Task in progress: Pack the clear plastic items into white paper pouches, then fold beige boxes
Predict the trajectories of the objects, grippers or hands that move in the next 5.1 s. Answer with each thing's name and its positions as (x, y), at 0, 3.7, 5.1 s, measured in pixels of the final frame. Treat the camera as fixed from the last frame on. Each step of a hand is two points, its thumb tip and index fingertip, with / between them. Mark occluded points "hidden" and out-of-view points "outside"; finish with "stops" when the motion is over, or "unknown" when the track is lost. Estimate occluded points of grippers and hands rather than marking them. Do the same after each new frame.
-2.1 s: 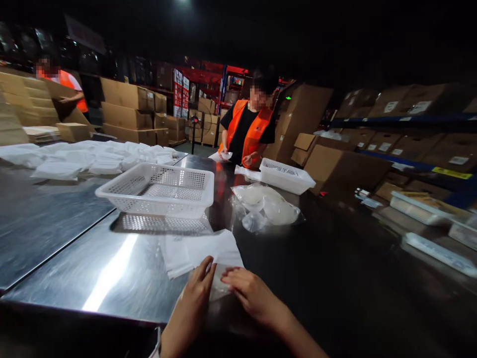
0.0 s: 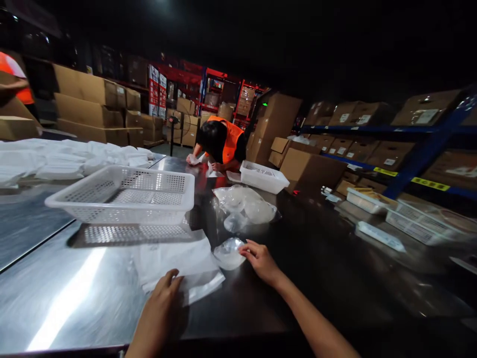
white paper pouch: (183, 266) (206, 273) (211, 291)
left hand: (163, 296)/(182, 279) (180, 289)/(214, 275) (180, 300)/(180, 318)
right hand: (240, 249)/(238, 255) (305, 331)/(304, 313) (247, 300)/(237, 311)

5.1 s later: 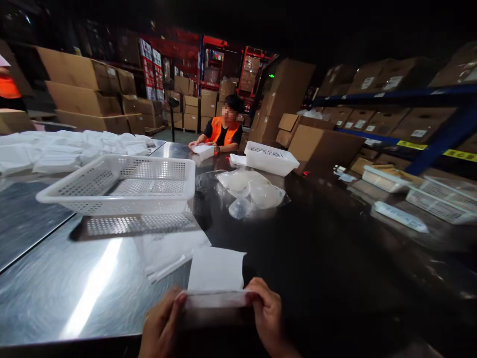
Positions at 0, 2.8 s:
left hand: (184, 293)/(187, 307) (173, 236)/(178, 241)
right hand: (254, 294)/(244, 302) (242, 214)/(237, 213)

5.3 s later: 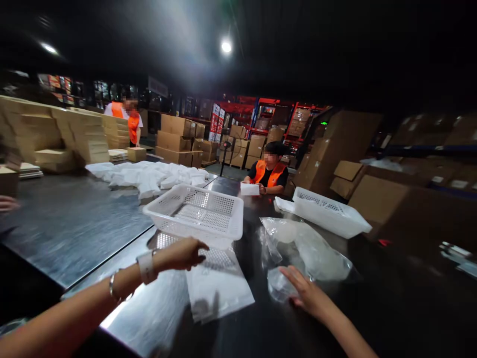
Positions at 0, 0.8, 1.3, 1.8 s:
clear plastic cup insert: (280, 284) (264, 293) (261, 281) (265, 297)
white paper pouch: (218, 286) (218, 288) (219, 297) (213, 298)
left hand: (200, 251)/(206, 247) (209, 278)/(212, 285) (210, 327)/(215, 328) (197, 323)/(215, 320)

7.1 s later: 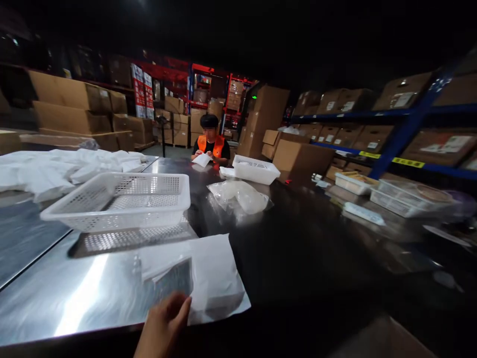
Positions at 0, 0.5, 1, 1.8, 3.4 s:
white paper pouch: (212, 278) (215, 279) (214, 276) (218, 281) (106, 172)
left hand: (195, 296)/(186, 308) (184, 281)/(210, 272) (191, 295)/(200, 291) (189, 279)/(188, 296) (121, 200)/(137, 196)

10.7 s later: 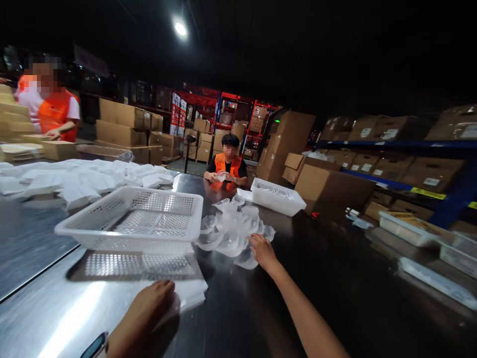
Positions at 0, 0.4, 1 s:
right hand: (249, 247)/(243, 240) (264, 223)/(259, 218) unknown

